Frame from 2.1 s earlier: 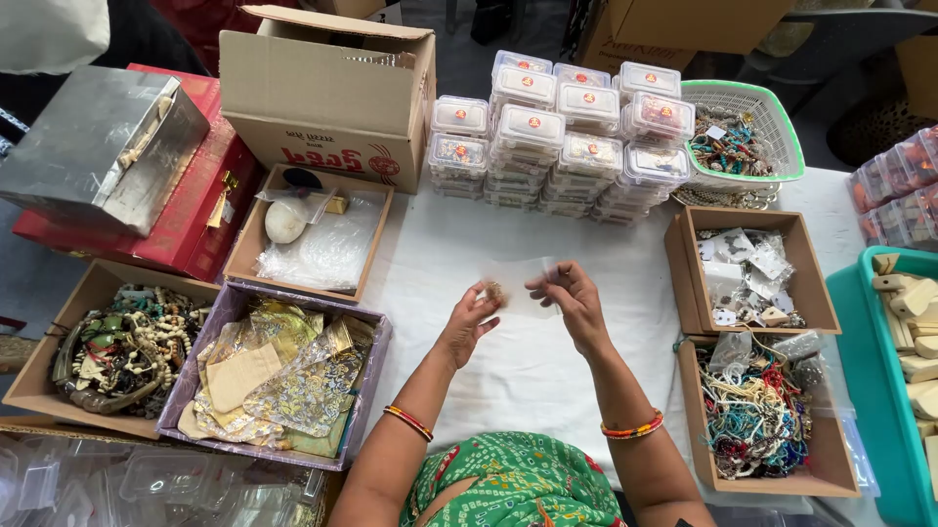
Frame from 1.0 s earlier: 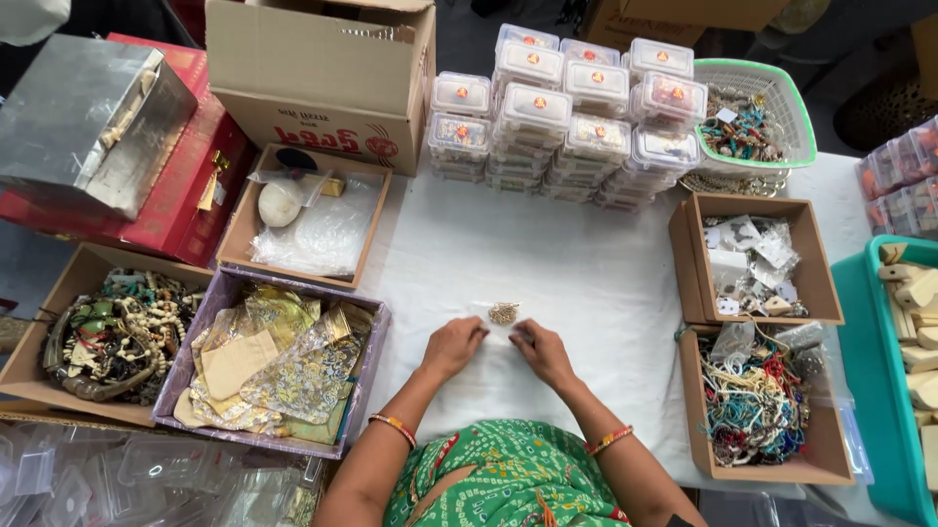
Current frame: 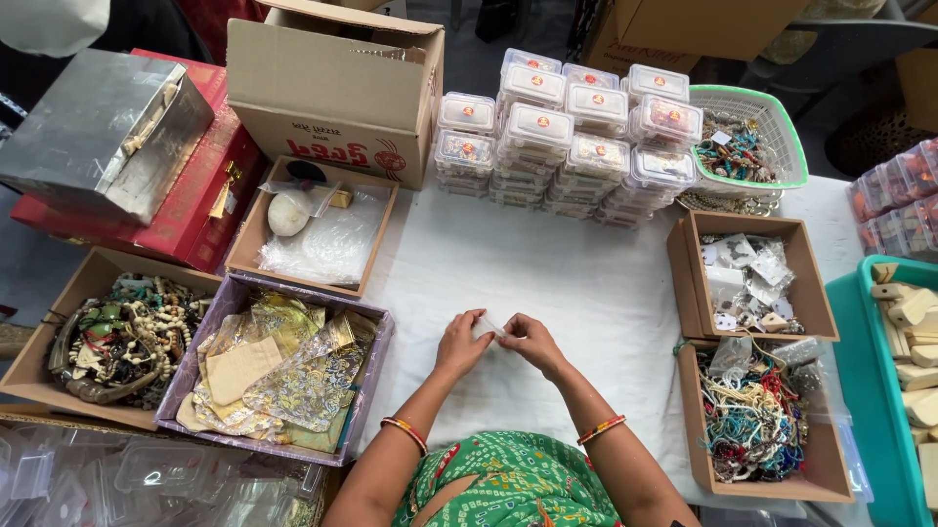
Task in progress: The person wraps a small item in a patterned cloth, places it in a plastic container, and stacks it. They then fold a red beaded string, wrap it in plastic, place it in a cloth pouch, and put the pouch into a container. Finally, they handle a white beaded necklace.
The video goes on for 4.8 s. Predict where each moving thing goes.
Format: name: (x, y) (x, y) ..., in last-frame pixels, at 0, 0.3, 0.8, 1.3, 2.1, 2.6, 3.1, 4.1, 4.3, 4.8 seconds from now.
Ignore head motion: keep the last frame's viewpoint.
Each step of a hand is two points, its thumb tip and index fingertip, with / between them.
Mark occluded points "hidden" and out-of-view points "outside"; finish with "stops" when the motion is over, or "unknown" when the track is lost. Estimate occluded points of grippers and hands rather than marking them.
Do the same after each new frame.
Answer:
small clear plastic bag with jewelry: (491, 328) (513, 342) (527, 323) (529, 324) (561, 323) (554, 323) (511, 354) hidden hidden hidden
gold patterned sheer cloth pouch: (308, 381) (308, 381) (308, 381) (319, 350) (483, 296) (480, 296) (463, 301) (503, 293) (510, 295) (518, 307)
left hand: (491, 334)/(483, 310) (451, 314)/(440, 291) (296, 354)/(261, 336) (312, 321)/(306, 327) (508, 349)/(505, 328) (512, 332)/(514, 323) (499, 311)/(503, 307) (511, 345)/(530, 320) (516, 349)/(535, 329) (513, 362)/(529, 343)
right hand: (499, 340)/(505, 334) (512, 336)/(511, 326) (528, 326)/(529, 317) (531, 327)/(533, 319) (562, 325)/(566, 316) (553, 326)/(556, 319) (511, 352)/(515, 346) (527, 330)/(524, 323) (530, 328)/(522, 320) (535, 350)/(535, 345)

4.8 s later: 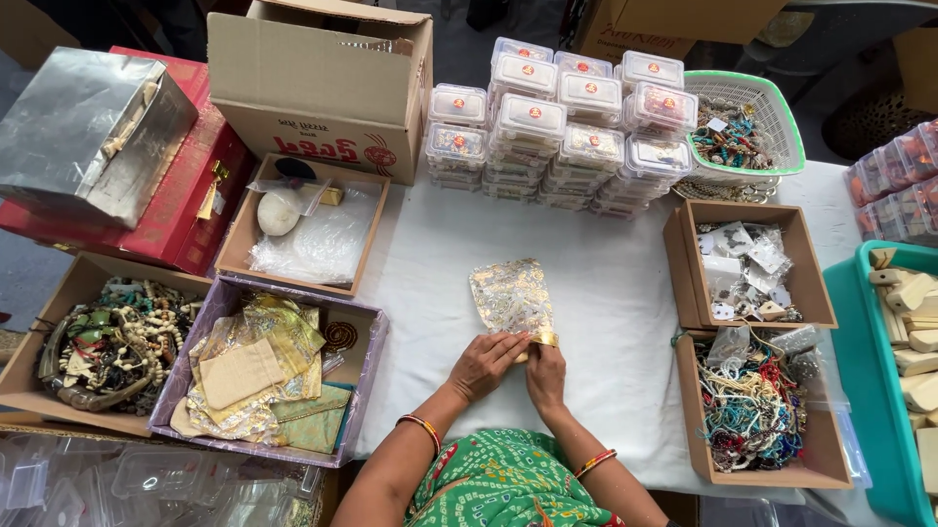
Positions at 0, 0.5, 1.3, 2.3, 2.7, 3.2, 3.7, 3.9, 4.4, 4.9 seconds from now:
gold patterned sheer cloth pouch: (513, 302) (514, 302) (513, 301) (519, 303) (525, 309) (528, 308) (525, 306) (526, 301) (519, 307) (512, 333)
left hand: (510, 356)/(526, 337) (509, 361)/(527, 340) (505, 361)/(526, 340) (513, 369)/(532, 345) (529, 311)/(520, 274) (524, 304)/(521, 279) (518, 311)/(519, 283) (502, 310)/(509, 285) (484, 315)/(485, 294) (475, 340)/(476, 318)
right hand: (532, 343)/(532, 338) (520, 358)/(525, 336) (500, 348)/(498, 321) (492, 314)/(504, 284) (510, 300)/(508, 279) (495, 312)/(506, 282) (510, 369)/(516, 344) (515, 345)/(511, 313) (556, 294)/(544, 285) (538, 327)/(546, 308)

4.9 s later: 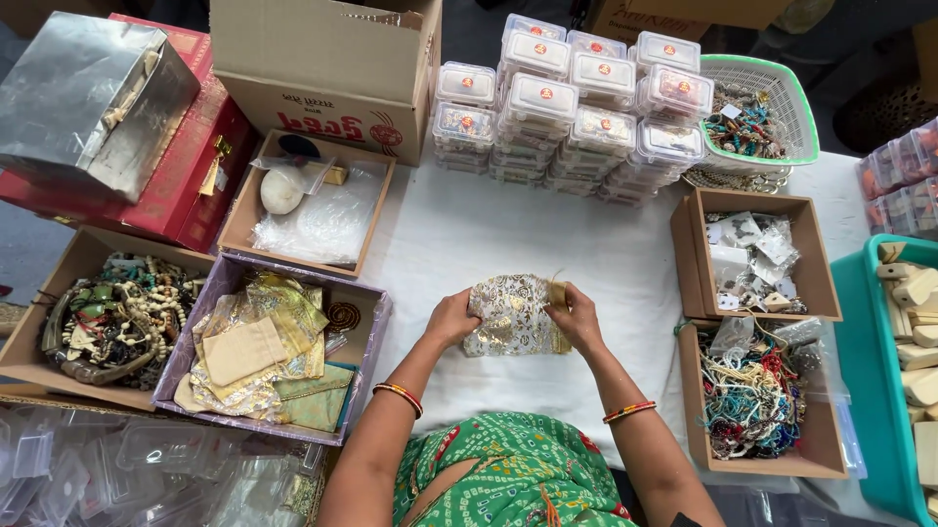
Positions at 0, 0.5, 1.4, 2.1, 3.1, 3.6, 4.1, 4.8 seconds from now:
gold patterned sheer cloth pouch: (516, 315) (511, 336) (522, 339) (530, 300) (523, 303) (518, 308) (522, 310) (509, 315)
left hand: (479, 319)/(481, 298) (464, 323)/(471, 323) (502, 341)/(529, 316) (504, 338)/(510, 309) (512, 309)/(517, 288) (508, 303)/(513, 294) (510, 311)/(513, 302) (497, 302)/(505, 297)
right hand: (542, 310)/(551, 291) (559, 345)/(544, 339) (549, 319)/(546, 311) (511, 323)/(514, 308) (530, 308)/(523, 299) (523, 306)/(518, 292) (528, 303)/(524, 296) (508, 340)/(511, 316)

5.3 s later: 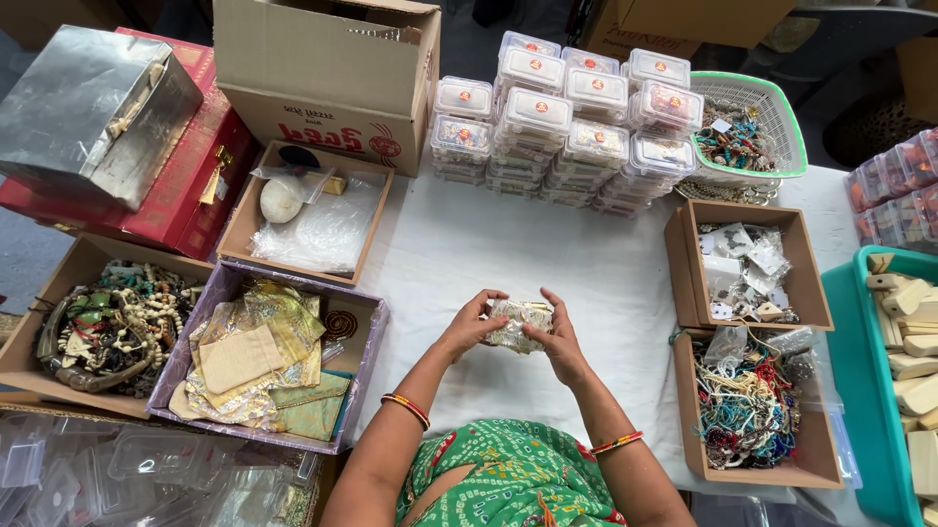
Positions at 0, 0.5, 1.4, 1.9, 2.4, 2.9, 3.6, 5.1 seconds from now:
gold patterned sheer cloth pouch: (517, 325) (516, 333) (548, 361) (544, 385) (515, 359) (511, 359) (519, 365) (535, 293)
clear plastic container with hinged lid: hidden hidden hidden hidden hidden (158, 451) (151, 443) (533, 305)
left hand: (508, 318)/(507, 300) (505, 318)/(497, 318) (522, 353)/(518, 349) (539, 399)/(527, 371) (382, 421)/(355, 401) (198, 457)/(145, 480) (145, 438)/(148, 446) (518, 326)/(511, 297)
right hand: (526, 323)/(535, 297) (533, 322)/(529, 319) (571, 353)/(574, 342) (569, 381)/(570, 359) (534, 363)/(524, 347) (529, 364)/(524, 349) (535, 373)/(532, 357) (551, 296)/(543, 283)

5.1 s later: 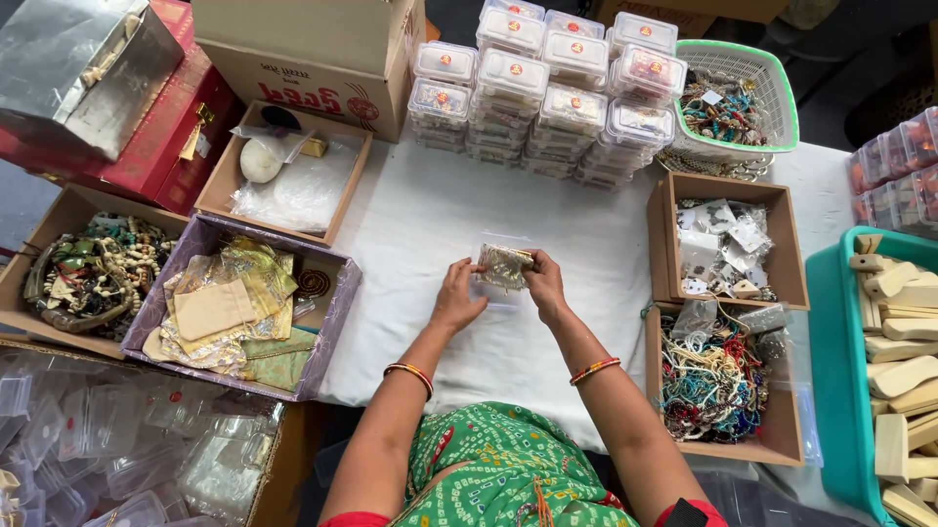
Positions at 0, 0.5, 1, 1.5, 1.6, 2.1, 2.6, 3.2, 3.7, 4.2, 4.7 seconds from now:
gold patterned sheer cloth pouch: (506, 266) (504, 288) (505, 291) (503, 294) (502, 294) (499, 287) (502, 296) (502, 288) (504, 290) hidden hidden
clear plastic container with hinged lid: (501, 278) (506, 282) (508, 282) (509, 284) (508, 285) (509, 279) (512, 287) (508, 278) (506, 281) (500, 296) (497, 297)
left hand: (486, 298)/(480, 269) (498, 313)/(489, 266) (495, 315)/(494, 281) (495, 315)/(492, 278) (496, 315)/(492, 282) (498, 316)/(488, 280) (520, 455)/(553, 450) (487, 290)/(489, 279) (487, 294)/(489, 283) (490, 319)/(494, 290) (486, 322)/(492, 300)
right hand: (521, 271)/(514, 257) (527, 282)/(522, 274) (521, 279)/(526, 285) (521, 291)/(531, 291) (519, 295)/(530, 293) (509, 290)/(514, 288) (512, 295)/(516, 291) (509, 293)/(512, 286) (509, 295)/(528, 262) (510, 315)/(509, 294) (511, 321)/(505, 288)

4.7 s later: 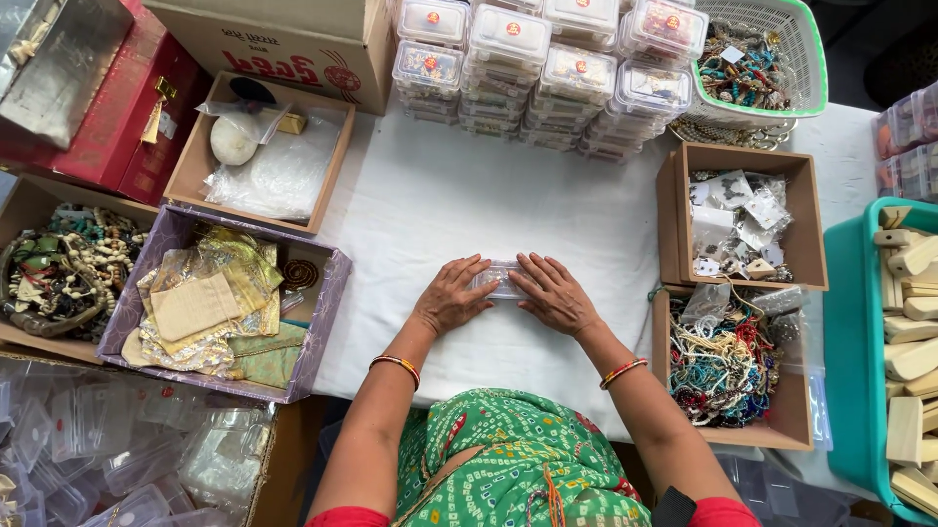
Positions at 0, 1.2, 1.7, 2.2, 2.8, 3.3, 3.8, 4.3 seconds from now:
clear plastic container with hinged lid: (503, 280) (655, 89) (676, 71) stops
red beaded string: hidden (727, 329) (743, 333) (757, 336) (750, 335) (886, 342) (513, 257) (478, 236)
left hand: (491, 306)/(497, 283) (492, 303)/(489, 266) (488, 295)/(485, 262) (490, 296)/(483, 262) (486, 293)/(477, 259) (482, 294)/(473, 261) (427, 245)/(425, 236) (450, 250)/(439, 234)
right hand: (517, 304)/(511, 270) (661, 120)/(679, 71) (696, 142)/(706, 90) (758, 358)/(763, 336) (747, 345)/(755, 349) outside (613, 243)/(614, 241) (745, 329)/(754, 324)

